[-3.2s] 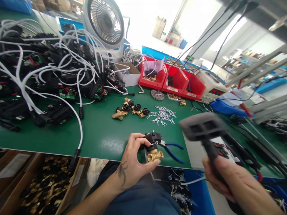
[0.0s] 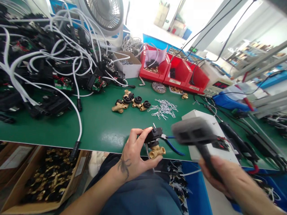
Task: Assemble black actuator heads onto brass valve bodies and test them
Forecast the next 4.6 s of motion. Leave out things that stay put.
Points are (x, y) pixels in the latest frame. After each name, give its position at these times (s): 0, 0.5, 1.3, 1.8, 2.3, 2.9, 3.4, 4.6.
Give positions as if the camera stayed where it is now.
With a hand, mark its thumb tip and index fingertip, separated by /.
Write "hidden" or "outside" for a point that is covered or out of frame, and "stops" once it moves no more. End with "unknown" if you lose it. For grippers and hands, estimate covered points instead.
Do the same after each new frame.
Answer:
black rubber mallet: (202, 148) (216, 149) (186, 158) (154, 91) (158, 96) stops
blue-handled pliers: (170, 142) (170, 142) (170, 142) (170, 142) (170, 142) (170, 142) (181, 142) (182, 142)
left hand: (157, 153)/(152, 127) (157, 153)/(152, 128) (158, 155)/(153, 128) (154, 151)/(151, 126) (156, 152)/(150, 136) stops
right hand: (210, 153)/(211, 181) (226, 154)/(217, 185) (192, 162)/(194, 184) (159, 96)/(162, 93) (159, 138)/(155, 137) (167, 139)/(163, 129) (185, 141)/(171, 139) (186, 142)/(179, 138)

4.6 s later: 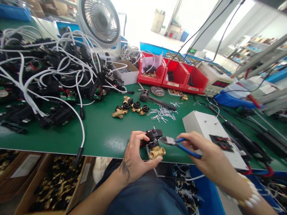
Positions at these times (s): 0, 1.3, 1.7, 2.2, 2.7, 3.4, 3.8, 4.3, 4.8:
blue-handled pliers: (180, 145) (175, 148) (176, 148) (244, 143) (174, 148) (181, 148) (189, 151) (171, 160) (175, 156)
left hand: (158, 155)/(150, 141) (158, 155)/(150, 144) (158, 155)/(150, 145) (158, 155)/(150, 145) (159, 156)/(151, 146) (158, 156)/(150, 147) (160, 156)/(153, 146) (161, 157)/(155, 146) (161, 156)/(152, 146)
right hand: (184, 144)/(177, 140) (188, 146)/(178, 144) (188, 142)/(181, 140) (198, 138)/(193, 135) (191, 143)/(183, 141) (189, 142)/(183, 141) (171, 153)/(162, 139) (165, 155)/(156, 145) unknown

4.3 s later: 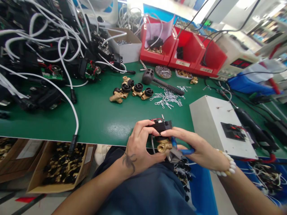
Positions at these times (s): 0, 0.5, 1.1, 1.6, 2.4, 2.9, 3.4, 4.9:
blue-handled pliers: (178, 150) (183, 146) (187, 141) (274, 140) (181, 134) (278, 138) hidden (228, 129)
brass valve with black actuator head: (163, 136) (162, 132) (162, 133) (161, 131) stops
left hand: (165, 145)/(159, 135) (165, 145)/(156, 134) (165, 145)/(157, 135) (164, 144)/(155, 135) (164, 144)/(153, 134) (164, 144)/(153, 133) (164, 143)/(153, 133) (164, 144)/(152, 130)

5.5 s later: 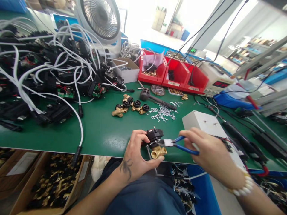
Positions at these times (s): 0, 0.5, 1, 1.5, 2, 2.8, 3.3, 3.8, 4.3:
blue-handled pliers: (178, 144) (241, 144) (170, 143) (217, 141) (172, 143) (169, 144) (210, 140) (167, 148) (166, 133)
right hand: (188, 137)/(182, 136) (195, 134)/(192, 131) (186, 139)/(177, 136) (191, 134)/(189, 131) (189, 138)/(182, 136) (184, 139)/(178, 138) (192, 135)/(189, 132) (183, 142)/(175, 142) (154, 142)/(152, 129)

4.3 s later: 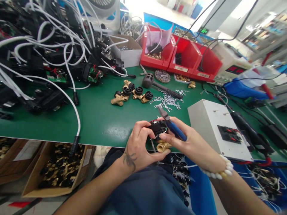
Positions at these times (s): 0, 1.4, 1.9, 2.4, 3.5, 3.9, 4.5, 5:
blue-handled pliers: (171, 124) (205, 139) (223, 139) hidden (178, 145) (177, 145) (256, 144) (179, 141)
right hand: (159, 134)/(156, 120) (201, 134)/(194, 131) (203, 134)/(198, 131) unknown

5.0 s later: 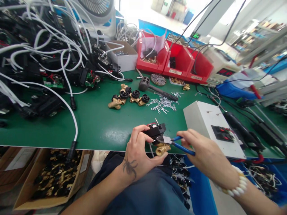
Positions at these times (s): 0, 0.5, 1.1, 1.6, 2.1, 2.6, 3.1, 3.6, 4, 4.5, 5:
blue-handled pliers: (176, 142) (225, 139) (184, 145) (172, 152) (200, 140) (186, 140) (184, 139) (201, 139) (174, 137) (183, 136) (169, 130)
left hand: (161, 148)/(152, 141) (162, 148)/(153, 141) (162, 148)/(153, 140) (161, 149)/(154, 139) (162, 147)/(154, 139) (161, 147)/(152, 139) (161, 147)/(151, 139) (160, 147)/(150, 138) (160, 146)/(150, 137) (159, 146)/(150, 137) (160, 146)/(150, 133)
right hand: (191, 139)/(182, 137) (197, 134)/(191, 131) (181, 141)/(172, 136) (167, 146)/(155, 139) (183, 136)/(177, 128) (194, 136)/(188, 133) (190, 135)/(183, 131) (194, 133)/(186, 128) (196, 135)/(184, 131) (188, 133)/(179, 129) (166, 133)/(171, 123)

